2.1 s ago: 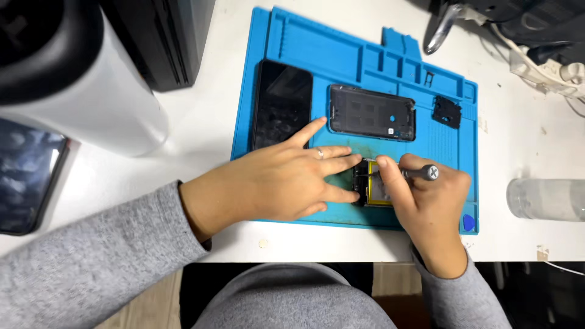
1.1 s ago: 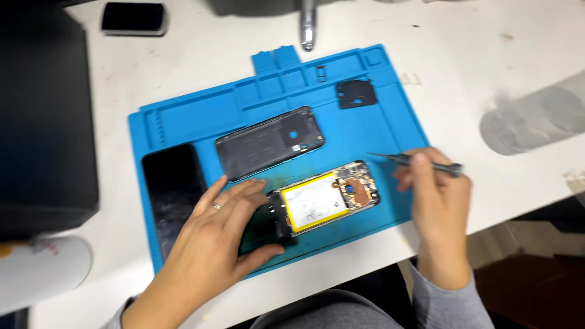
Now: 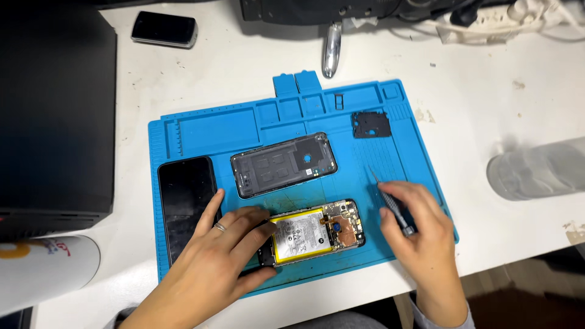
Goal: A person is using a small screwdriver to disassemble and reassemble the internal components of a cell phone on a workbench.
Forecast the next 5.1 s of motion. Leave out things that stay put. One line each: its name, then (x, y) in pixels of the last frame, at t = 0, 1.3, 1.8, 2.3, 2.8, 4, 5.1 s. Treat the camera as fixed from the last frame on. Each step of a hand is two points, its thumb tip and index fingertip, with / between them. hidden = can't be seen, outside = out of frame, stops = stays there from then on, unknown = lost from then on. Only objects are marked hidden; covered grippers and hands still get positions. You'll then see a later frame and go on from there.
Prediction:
small metal precision screwdriver: (393, 206) (381, 210) stops
opened phone with yellow-edged battery: (311, 233) (308, 236) (299, 250) (312, 249) (301, 252) stops
small black plastic motherboard cover: (371, 124) (382, 119) (362, 153) (355, 193) (343, 231) (336, 234) (331, 238)
left hand: (277, 269)/(272, 232) (276, 273)/(281, 231) (291, 270)/(291, 229) (322, 234)/(325, 235) (313, 234)/(311, 238) (312, 238)/(310, 240) (310, 241)/(308, 239)
right hand: (386, 207)/(383, 191) (398, 118)/(400, 117) (379, 158)/(383, 146) (375, 196)/(368, 182) (362, 231)/(361, 221) (356, 219)/(357, 225) (355, 204)/(359, 194)

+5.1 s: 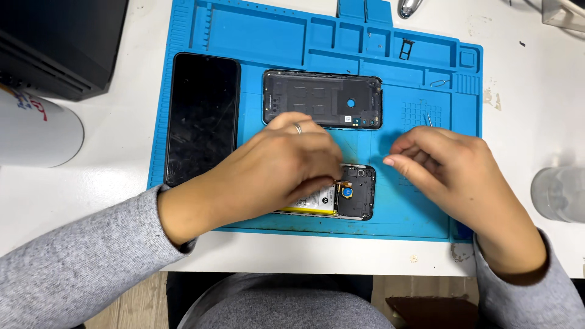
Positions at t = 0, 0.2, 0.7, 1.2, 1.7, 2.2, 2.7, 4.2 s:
opened phone with yellow-edged battery: (320, 196) (322, 200) (322, 200) (332, 193) (320, 186) stops
left hand: (335, 185)/(333, 183) (325, 183)/(334, 186) (334, 185)/(339, 186) (338, 223)/(346, 203) (337, 222)/(352, 200) (325, 222)/(346, 201) (329, 226)/(337, 203) (314, 235)/(337, 213)
right hand: (390, 165)/(395, 156) (386, 170)/(390, 162) (385, 180)/(386, 168) (376, 173)/(388, 171) (374, 171)/(386, 170) (368, 246)/(368, 207) (348, 252)/(359, 204) (379, 208)/(370, 179)

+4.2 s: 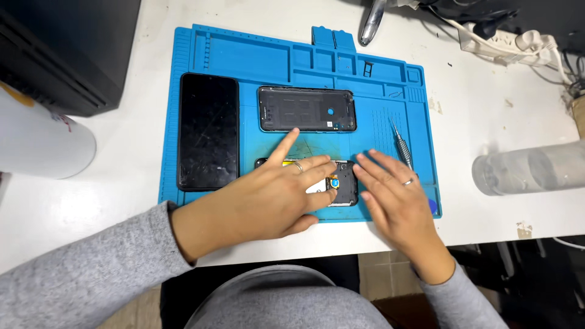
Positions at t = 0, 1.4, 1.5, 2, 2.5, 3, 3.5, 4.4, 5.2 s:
small metal precision screwdriver: (402, 149) (405, 152) (405, 149) (431, 86) (413, 110) stops
opened phone with yellow-edged battery: (313, 184) (312, 185) (315, 184) (325, 178) (334, 176) stops
left hand: (314, 219)/(332, 198) (284, 217)/(320, 160) (286, 211)/(322, 161) (304, 202)/(329, 157) (334, 76)/(328, 81) (338, 62)/(338, 73) (348, 62)/(346, 66) (342, 154)/(342, 160) (341, 148)/(333, 162)
right hand: (364, 191)/(354, 168) (401, 167)/(418, 158) (403, 164)/(419, 162) (445, 96)/(444, 84) (421, 105)/(421, 104) (418, 109)/(419, 110) (418, 109)/(418, 109) (420, 107)/(425, 104) (418, 109)/(423, 105)

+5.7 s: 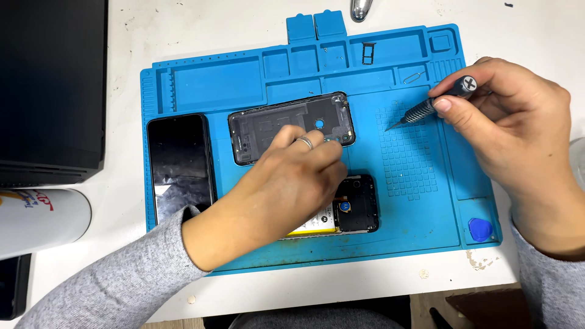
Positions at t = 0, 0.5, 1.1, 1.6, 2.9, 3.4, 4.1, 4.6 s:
left hand: (340, 165)/(320, 185) (336, 169)/(318, 186) (325, 174)/(325, 185) (334, 174)/(326, 188) (319, 170)/(316, 187) (336, 169)/(322, 185) (319, 179)/(320, 190) (331, 181)/(328, 186)

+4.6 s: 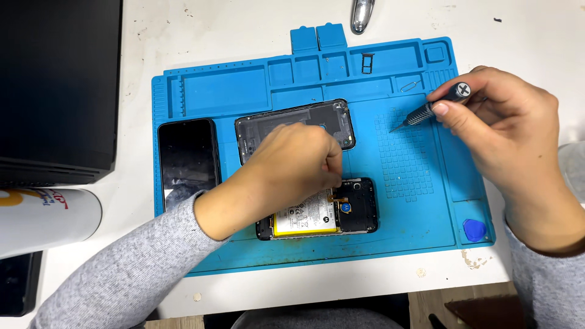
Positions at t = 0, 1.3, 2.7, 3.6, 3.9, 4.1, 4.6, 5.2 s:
small metal precision screwdriver: (426, 111) (436, 129) (431, 131) (440, 128) (427, 130) (421, 134) (417, 125) (417, 125)
opened phone with yellow-edged battery: (316, 209) (314, 211) (300, 187) (307, 190) (309, 187) (307, 185) (295, 179) (292, 192)
small black plastic motherboard cover: (356, 205) (356, 205) hidden (349, 184) (350, 179) (349, 175) (346, 166) (345, 177)
left hand: (332, 182)/(330, 187) (333, 186)/(319, 179) (287, 181)/(295, 197) (294, 203)/(307, 185) (307, 206)/(308, 180) (309, 210)/(303, 176) (295, 190)/(281, 178) (294, 208)/(273, 202)
right hand: (436, 106)/(444, 98) (447, 119)/(454, 114) (449, 123)/(454, 117) (461, 117)/(463, 111) (433, 108)/(438, 114) (422, 116)/(435, 113) (339, 215)/(333, 203) (376, 263)/(378, 247)

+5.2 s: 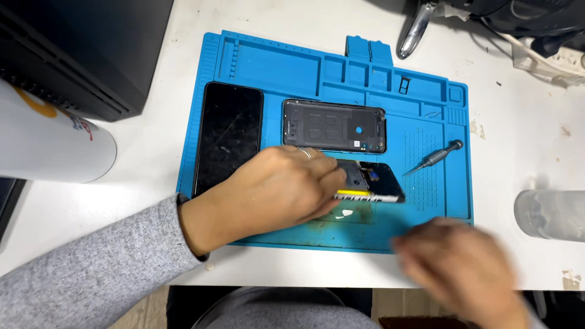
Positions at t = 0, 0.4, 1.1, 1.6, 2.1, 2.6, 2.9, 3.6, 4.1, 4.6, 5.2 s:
small metal precision screwdriver: (435, 158) (435, 158) (435, 158) (435, 158) (435, 158) (435, 158) (435, 158) (435, 158) (440, 151) (445, 143) (490, 111)
opened phone with yellow-edged battery: (343, 181) (332, 190) (331, 188) (330, 188) (328, 188) (330, 188) (329, 187) (329, 186) (331, 188) (332, 187) (338, 193)
small black plastic motherboard cover: (381, 179) (367, 196) stops
left hand: (337, 197)/(320, 187) (323, 217)/(324, 195) (312, 192)/(319, 193) (308, 190)/(317, 194) (304, 189)/(316, 192) (309, 192)/(319, 190) (309, 193)/(321, 190) (311, 192)/(320, 190) (314, 210)/(314, 193) (322, 214)/(339, 188) (364, 97)/(364, 95)
right hand: (400, 259)/(397, 246) (374, 165)/(372, 163) (359, 169)/(357, 167) (361, 168)/(359, 166) (363, 167)/(357, 168) (359, 167)/(357, 169) (359, 169)/(356, 170) (361, 172)/(355, 169) (402, 147)/(401, 151) (440, 156)/(440, 143) (479, 115)/(481, 101)

